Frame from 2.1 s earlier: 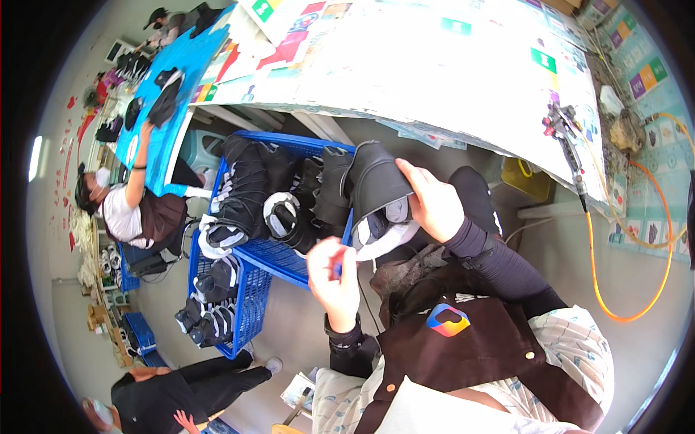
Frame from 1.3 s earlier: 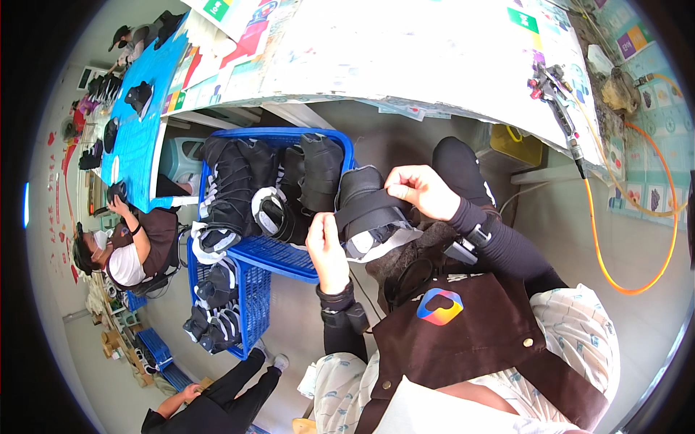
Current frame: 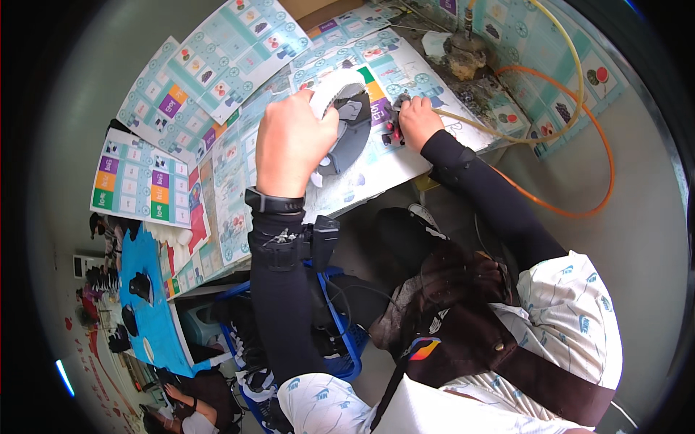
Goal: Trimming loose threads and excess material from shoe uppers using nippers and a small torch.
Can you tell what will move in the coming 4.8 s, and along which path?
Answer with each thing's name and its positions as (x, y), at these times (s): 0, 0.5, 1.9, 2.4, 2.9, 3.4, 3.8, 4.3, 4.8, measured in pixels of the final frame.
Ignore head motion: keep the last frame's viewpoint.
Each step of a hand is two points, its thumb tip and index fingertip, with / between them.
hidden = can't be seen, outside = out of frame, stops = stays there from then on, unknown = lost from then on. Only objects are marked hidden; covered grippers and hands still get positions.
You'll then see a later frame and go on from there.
black shoe upper with white lining: (343, 122) (353, 114) (343, 131) stops
black spray gun with red knobs and hoses: (400, 119) (392, 141) (378, 142) (372, 147) (374, 145) (375, 141) (369, 151) (373, 158) (380, 153)
left hand: (329, 106)/(315, 102) (343, 96)/(322, 105) (330, 125)/(315, 128) (323, 134)/(311, 135) (325, 138)/(314, 133) (331, 138)/(315, 129) (333, 143)/(314, 135) stops
right hand: (410, 120)/(413, 115) (395, 157)/(396, 153) (386, 150)/(383, 144) (382, 159)/(381, 156) (383, 153)/(383, 154) (382, 152)/(383, 148) (379, 160)/(379, 158) (384, 167)/(383, 161) (389, 164)/(384, 156)

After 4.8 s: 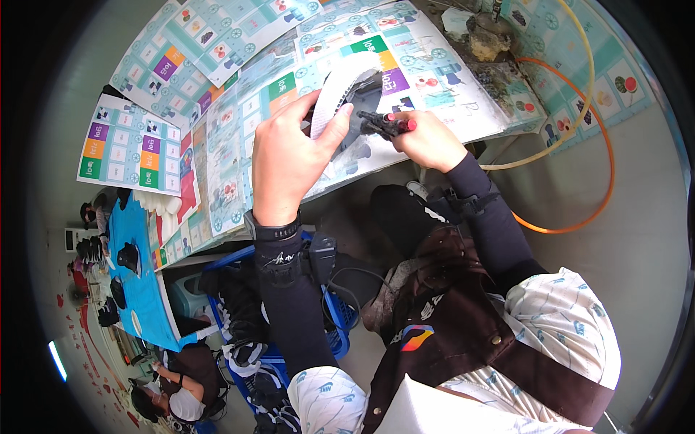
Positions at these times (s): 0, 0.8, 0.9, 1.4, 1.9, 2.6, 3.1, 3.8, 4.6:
black shoe upper with white lining: (350, 101) (347, 101) (348, 101) (352, 96) (346, 87) (349, 80) (347, 85) (355, 83) (349, 90)
black spray gun with red knobs and hoses: (388, 125) (386, 128) (381, 137) (397, 114) (400, 104) (395, 99) (398, 103) (415, 96) (406, 113)
left hand: (347, 107)/(323, 97) (342, 107)/(322, 93) (342, 107)/(323, 92) (357, 94)/(333, 88) (353, 52)/(321, 68) (368, 41)/(335, 56) (364, 44)/(329, 54) (368, 48)/(335, 57) (362, 52)/(328, 67)
right hand: (398, 138)/(392, 129) (397, 142)/(392, 133) (392, 148)/(386, 140) (404, 125)/(397, 114) (408, 112)/(400, 102) (404, 107)/(398, 97) (408, 110)/(401, 99) (422, 109)/(416, 96) (418, 126)/(409, 114)

